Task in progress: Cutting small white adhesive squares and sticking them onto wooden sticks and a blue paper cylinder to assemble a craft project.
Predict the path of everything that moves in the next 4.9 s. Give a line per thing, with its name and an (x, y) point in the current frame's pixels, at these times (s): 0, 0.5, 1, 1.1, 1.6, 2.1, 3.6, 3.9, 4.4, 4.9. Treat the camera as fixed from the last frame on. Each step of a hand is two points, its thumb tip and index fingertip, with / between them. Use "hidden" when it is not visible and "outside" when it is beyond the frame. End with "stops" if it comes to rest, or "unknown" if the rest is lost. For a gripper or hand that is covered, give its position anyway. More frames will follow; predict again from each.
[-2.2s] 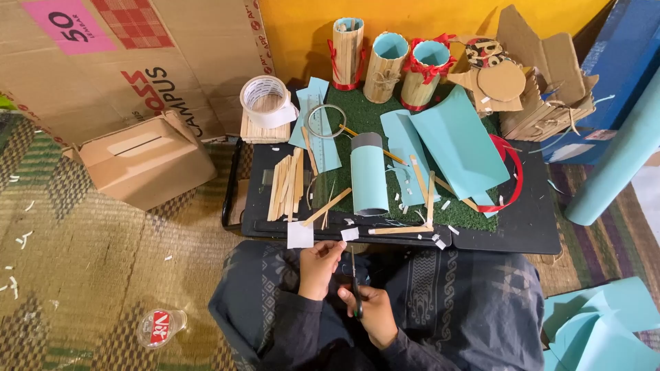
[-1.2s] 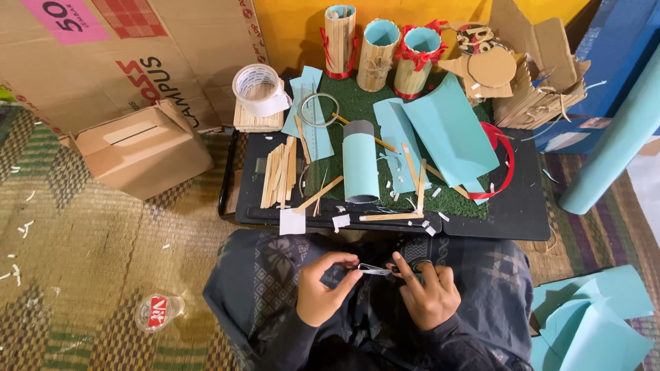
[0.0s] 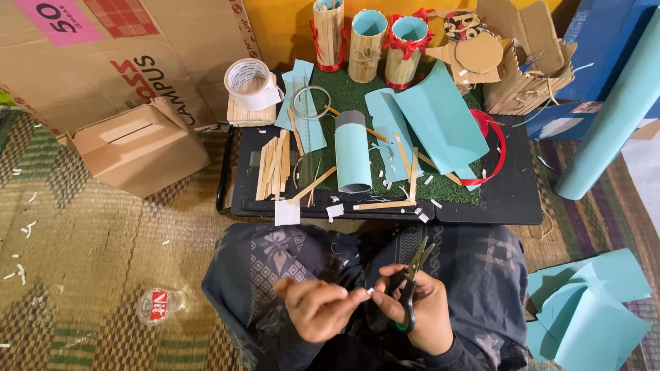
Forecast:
black-handled scissors: (410, 284) (402, 281) (381, 270) (382, 266) (369, 232) (366, 224) (379, 254) (393, 270) (443, 224) (421, 211)
left hand: (359, 289)/(362, 289) (364, 288)/(362, 287) (331, 235)/(337, 233) (333, 231)/(337, 228) (331, 225)/(333, 225) (338, 226)/(337, 227) (357, 266)/(370, 253) (363, 270)/(372, 264) (396, 221)/(400, 212) (387, 213)/(393, 212)
right hand: (375, 300)/(381, 273) (372, 298)/(378, 272) (380, 289)/(380, 267) (384, 292)/(378, 257) (366, 252)/(371, 239) (362, 242)/(367, 232) (381, 264)/(375, 245) (392, 279)/(390, 261) (426, 223)/(431, 207) (406, 221)/(411, 205)

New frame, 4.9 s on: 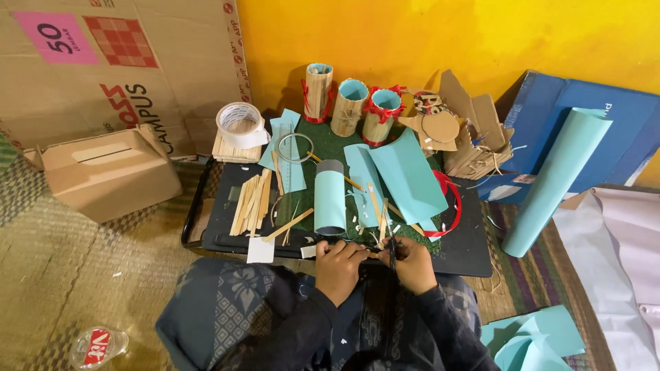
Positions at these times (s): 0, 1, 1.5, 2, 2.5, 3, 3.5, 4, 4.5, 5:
black-handled scissors: (392, 250) (395, 244) (437, 277) (434, 283) (438, 283) (434, 283) (437, 285) stops
flat wooden craft stick: (369, 255) (367, 252) (374, 255) (401, 229) (390, 221) hidden hidden hidden hidden hidden
flat wooden craft stick: (375, 204) (375, 204) (375, 204) (375, 204) (375, 204) (387, 197) (402, 189) (381, 245) (381, 241) (370, 239)
left hand: (363, 249)/(369, 248) (354, 253)/(361, 245) (366, 253)/(368, 251) (395, 236)/(402, 228) (391, 227)/(393, 225) (400, 214)/(399, 215) (402, 202)/(403, 197) (383, 254)/(377, 253) (386, 252)/(383, 251) (371, 253)/(371, 244)
right hand: (378, 258)/(383, 244) (378, 257)/(400, 253) (420, 274)/(428, 268) (414, 281)/(423, 273) (416, 281)/(425, 272) (413, 281)/(424, 273) (416, 283)/(426, 275) (416, 285)/(426, 277) stops

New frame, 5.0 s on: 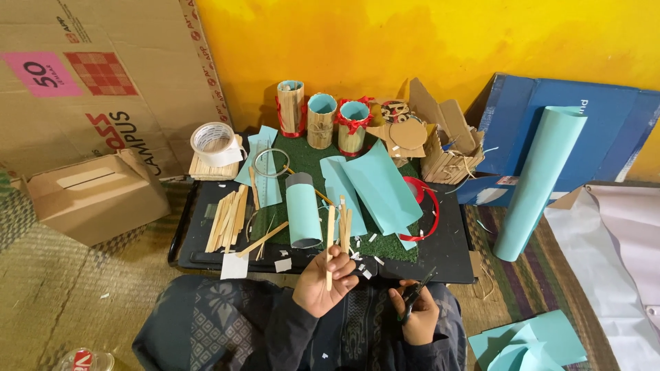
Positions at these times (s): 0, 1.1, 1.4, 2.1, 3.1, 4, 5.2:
black-handled scissors: (412, 296) (410, 292) (404, 294) (399, 297) (377, 302) (313, 283) (331, 279)
flat wooden craft stick: (330, 247) (354, 259) (366, 229) (332, 235) stops
left hand: (332, 262)/(332, 253) (346, 262)/(342, 260) (351, 244)/(351, 240) (322, 261)/(323, 250) (285, 268)/(284, 269) (287, 277)/(288, 268) (287, 270)/(288, 268)
right hand: (390, 295)/(401, 285) (391, 291)/(400, 281) (387, 291)/(396, 282) (381, 297)/(392, 286) (362, 306)/(370, 290) (298, 288)/(301, 273) (324, 297)/(332, 284)

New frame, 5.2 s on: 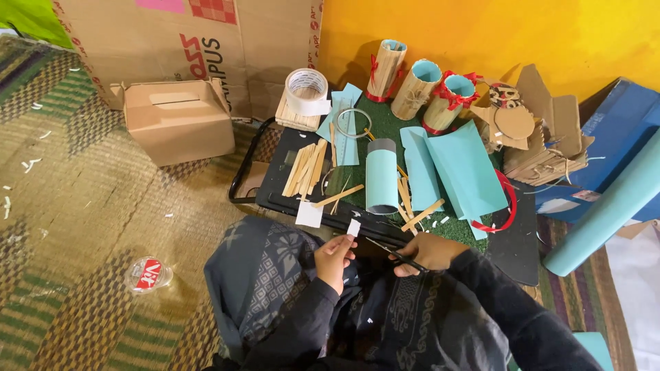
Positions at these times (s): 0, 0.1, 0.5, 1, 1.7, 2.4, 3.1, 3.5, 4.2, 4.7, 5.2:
black-handled scissors: (400, 258) (400, 254) (391, 244) (386, 243) (389, 244) (390, 245) (390, 246) (389, 245) (390, 247) (408, 261) (399, 270)
small white adhesive tape snippet: hidden hidden hidden hidden hidden hidden hidden hidden (362, 248) (363, 249) (383, 265)
left hand: (351, 238)/(350, 237) (353, 239)/(353, 237) (355, 239)/(354, 238) (355, 239)/(354, 238) (356, 239)/(355, 237) (356, 239)/(355, 238) (357, 239)/(355, 238) (356, 239)/(354, 238) (360, 249)/(361, 246) (353, 249)/(363, 249) (374, 267)/(383, 262)
right hand: (394, 274)/(396, 263) (393, 269)/(398, 264) (381, 261)/(386, 252) (377, 259)/(383, 254) (379, 259)/(384, 252) (380, 262)/(383, 251) (380, 264)/(383, 252) (379, 262)/(382, 252) (381, 264)/(391, 262) (387, 273)/(394, 257) (385, 270)/(394, 260)

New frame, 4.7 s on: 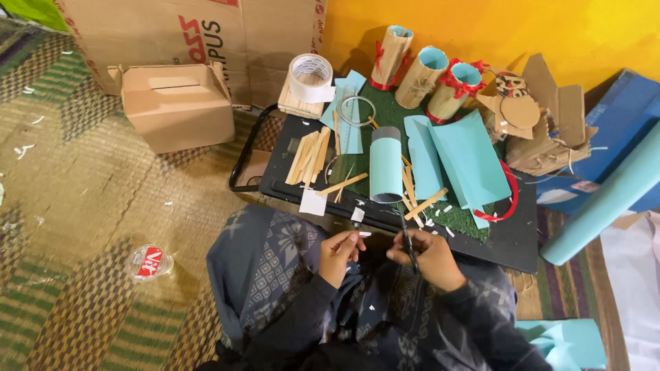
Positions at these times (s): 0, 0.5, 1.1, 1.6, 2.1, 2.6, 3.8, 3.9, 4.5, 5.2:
black-handled scissors: (408, 245) (400, 254) (429, 255) (465, 245) (448, 265) (455, 273) (449, 268) (441, 261) (443, 259) (410, 261)
flat wooden craft stick: (426, 204) (426, 204) (426, 204) (431, 211) (428, 254) (430, 262) (442, 254) (440, 248) (424, 230) (431, 224)
small white adhesive tape snippet: (364, 234) (385, 249) (406, 245) hidden hidden hidden hidden hidden hidden hidden
left hand: (354, 234)/(364, 235) (376, 251)/(384, 246) (391, 251)/(394, 241) (414, 222)/(407, 222) (417, 251)/(422, 254) (417, 258)/(423, 260) (419, 265)/(423, 264) (411, 254)/(415, 253) (388, 235)/(389, 232) (392, 236)/(392, 233)
right hand: (389, 257)/(395, 242) (386, 254)/(395, 244) (410, 251)/(421, 238) (441, 244)/(455, 232) (432, 260)/(439, 249) (435, 270)/(443, 259) (427, 265)/(440, 253) (425, 256)/(435, 247) (421, 254)/(436, 237) (395, 267)/(416, 245)

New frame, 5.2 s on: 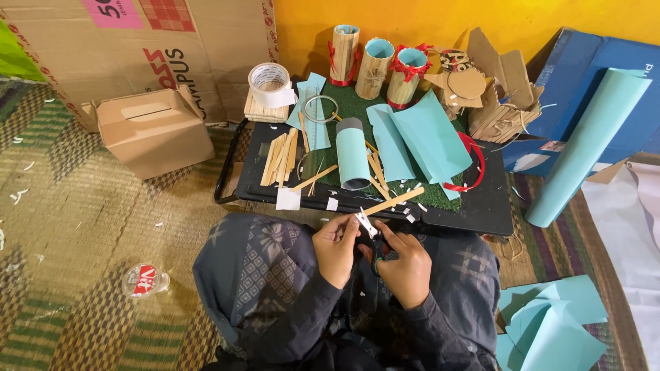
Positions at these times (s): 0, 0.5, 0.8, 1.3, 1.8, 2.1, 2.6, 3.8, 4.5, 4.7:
black-handled scissors: (374, 239) (404, 242) (415, 255) (401, 261) (396, 249) (403, 244) (374, 240) (370, 225) stops
flat wooden craft stick: (392, 202) (397, 210) (404, 218) (411, 224) (398, 215) (394, 210) (387, 201) (388, 194) (380, 185) (379, 185)
left hand: (357, 219)/(357, 217) (357, 217)/(361, 216) (361, 226)/(362, 223) (372, 236)/(371, 231) (366, 224)/(367, 222) (362, 220)/(362, 219) (346, 215)/(350, 214) (349, 211)/(351, 210) stops
right hand: (362, 247)/(378, 223) (381, 236)/(399, 218) (393, 239)/(414, 241) (378, 243)/(395, 243) (373, 233)/(384, 232) (376, 235)/(386, 235) (360, 239)/(381, 217) (381, 231)/(377, 211) (353, 245)/(374, 211) (355, 243)/(376, 211)

